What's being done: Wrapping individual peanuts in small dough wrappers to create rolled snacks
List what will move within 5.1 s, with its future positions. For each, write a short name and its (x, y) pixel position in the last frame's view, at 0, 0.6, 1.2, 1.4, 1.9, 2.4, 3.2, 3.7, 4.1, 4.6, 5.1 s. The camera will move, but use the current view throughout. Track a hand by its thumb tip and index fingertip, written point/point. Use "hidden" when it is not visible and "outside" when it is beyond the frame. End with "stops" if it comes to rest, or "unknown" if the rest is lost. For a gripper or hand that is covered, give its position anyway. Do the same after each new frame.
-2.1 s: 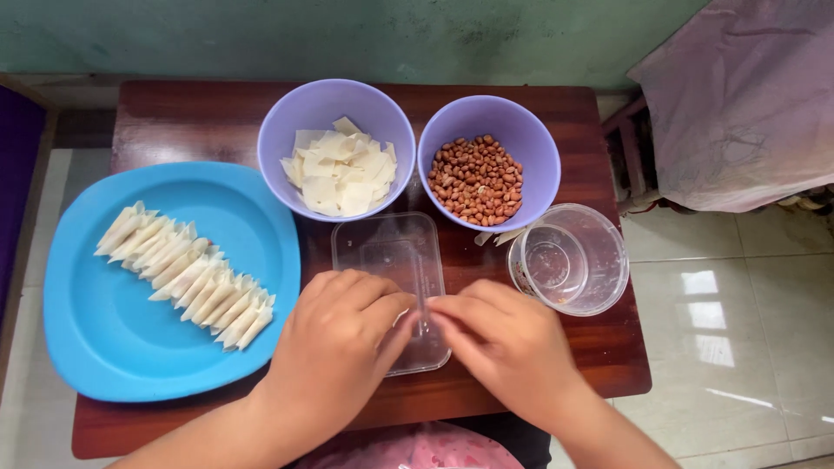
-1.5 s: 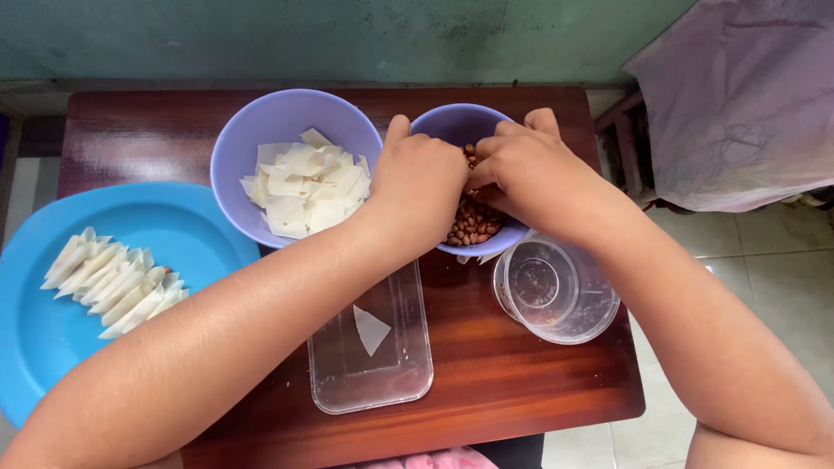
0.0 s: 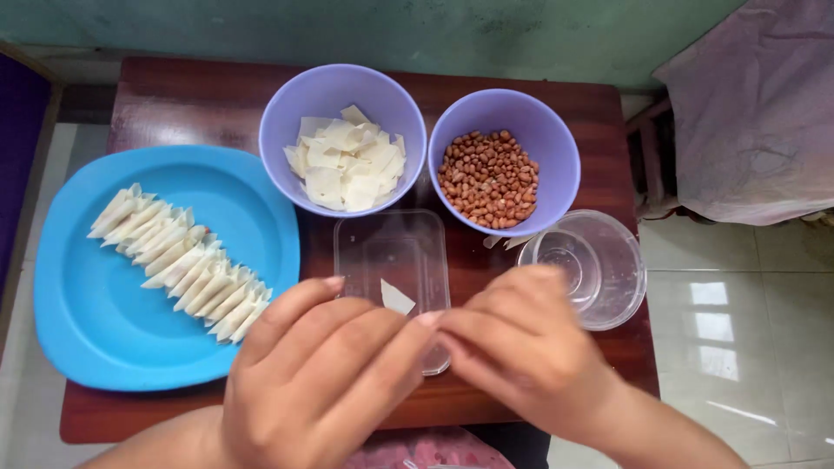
small white dough wrapper: (396, 298) (392, 306) (382, 312) (388, 303) stops
left hand: (441, 348)/(424, 331) (376, 318)/(384, 295) (368, 324)/(373, 318) (378, 323)/(381, 312) (387, 329)/(378, 327) (387, 318)/(374, 331) (387, 322)/(375, 325) (390, 317)/(378, 320) (389, 319)/(379, 321) (379, 325)/(376, 333) (386, 313)/(375, 321)
right hand: (439, 343)/(441, 318) (399, 317)/(401, 318) (400, 308)/(400, 305) (398, 309)/(401, 311) (395, 314)/(394, 312) (392, 314)/(390, 308) (394, 316)/(389, 306) (393, 317)/(387, 304) (391, 319)/(390, 310) stops

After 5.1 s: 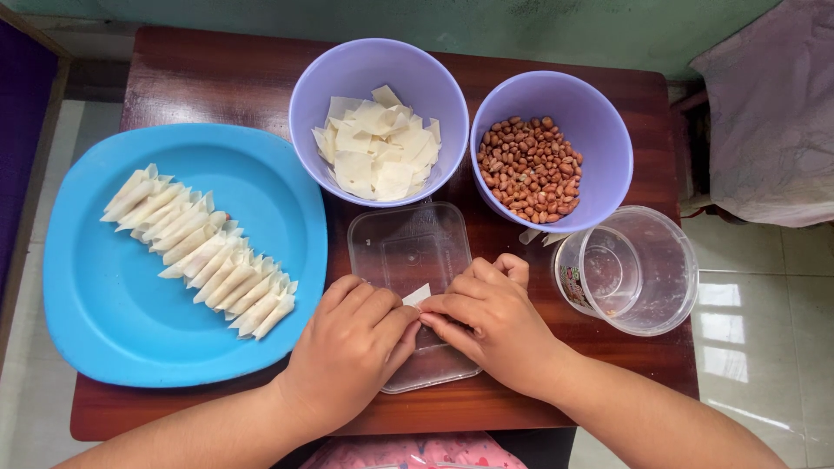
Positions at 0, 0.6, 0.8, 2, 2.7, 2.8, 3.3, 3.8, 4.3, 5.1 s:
left hand: (420, 312)/(407, 319) (417, 312)/(408, 315) (415, 312)/(410, 315) (414, 310)/(404, 318) (409, 311)/(403, 311) (413, 312)/(404, 312) (410, 308)/(406, 311) (399, 301)/(408, 287) (400, 297)/(407, 285) (414, 309)/(405, 312)

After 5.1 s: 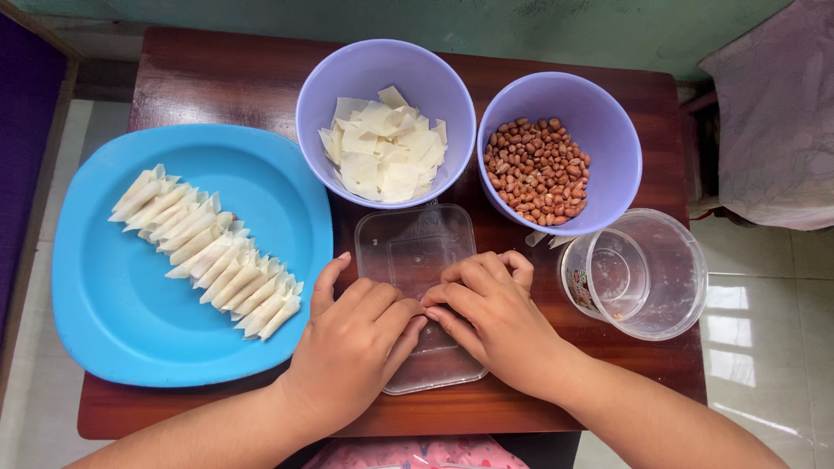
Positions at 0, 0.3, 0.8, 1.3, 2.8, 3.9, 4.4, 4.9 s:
small white dough wrapper: hidden hidden (429, 307) (429, 308) (420, 338) (398, 397) (305, 396) (154, 294)
left hand: (420, 312)/(411, 314) (418, 307)/(409, 314) (417, 307)/(410, 309) (418, 305)/(418, 305) (434, 342)/(433, 340) (409, 414)/(409, 384) (314, 405)/(327, 388) (169, 300)/(170, 289)
right hand: (434, 310)/(428, 305) (433, 311)/(427, 306) (431, 315)/(429, 300) (431, 312)/(427, 304) (451, 342)/(431, 337) (418, 398)/(403, 383) (309, 425)/(293, 403) (145, 299)/(149, 289)

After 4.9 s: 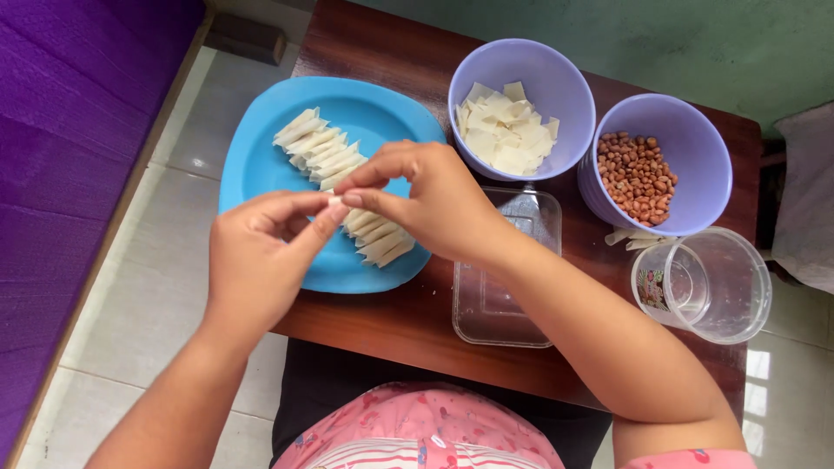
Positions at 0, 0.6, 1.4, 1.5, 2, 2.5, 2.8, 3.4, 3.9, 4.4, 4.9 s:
small white dough wrapper: (335, 201) (334, 181) (341, 165) (343, 172) stops
small white dough wrapper: hidden hidden hidden hidden hidden (510, 109) (518, 107) (524, 106) (538, 122) (530, 94) (527, 214)
left hand: (342, 209)/(338, 202) (327, 187)/(330, 185) (331, 180)/(325, 166) (330, 173)/(326, 162) (489, 153)/(462, 147) (498, 102)/(495, 104) (504, 115)/(514, 73) (504, 86)/(504, 94) (456, 84)/(455, 112) (558, 113)/(572, 41) (533, 223)/(558, 195)
right hand: (341, 198)/(338, 194) (344, 179)/(343, 174) (356, 165)/(351, 155) (389, 144)/(388, 135) (513, 152)/(529, 143) (530, 111)/(538, 103) (554, 102)/(539, 102) (559, 101)/(534, 98) (564, 97)/(558, 104) (557, 106)/(562, 82) (578, 212)/(586, 205)

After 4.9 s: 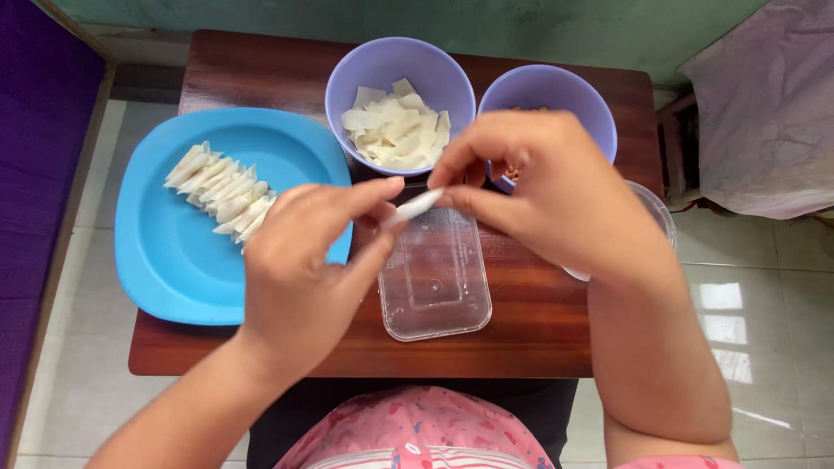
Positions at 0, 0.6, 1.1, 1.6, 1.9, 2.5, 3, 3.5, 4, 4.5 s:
small white dough wrapper: (416, 206) (419, 263) (429, 258) (434, 249) (434, 255) stops
left hand: (395, 216)/(398, 186) (429, 304)/(424, 290) (427, 304)/(424, 271) (411, 299)/(431, 276) (423, 301)/(434, 275) (507, 114)/(518, 127) (504, 109)/(506, 127) (502, 107)/(507, 123) (510, 130)/(510, 152) (569, 220)/(558, 199)
right hand: (434, 197)/(437, 188) (450, 253)/(444, 239) (452, 268)/(441, 261) (443, 273)/(443, 267) (454, 270)/(450, 263) (556, 134)/(548, 124) (557, 122)/(550, 133) (554, 123)/(534, 122) (557, 128)/(551, 149) (593, 202)/(583, 192)

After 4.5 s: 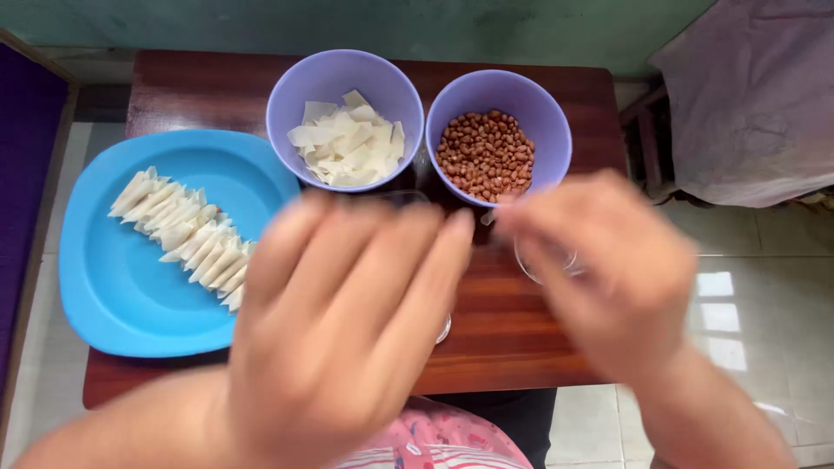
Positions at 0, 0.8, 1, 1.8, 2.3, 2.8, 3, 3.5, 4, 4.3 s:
left hand: (457, 258)/(455, 231) (379, 290)/(381, 291) (377, 294)/(383, 288) (370, 287)/(379, 290) (389, 287)/(372, 299) (387, 285)/(370, 297) (387, 286)/(368, 299) (388, 287)/(371, 299) (380, 287)/(384, 288) (386, 287)/(378, 295)
right hand: (517, 222)/(506, 213) (397, 287)/(394, 278) (394, 288)/(394, 281) (392, 299)/(393, 276) (395, 293)/(389, 279) (399, 293)/(390, 283) (401, 290)/(389, 284) (400, 288)/(396, 287) (398, 289)/(397, 284) (398, 286)/(397, 275)

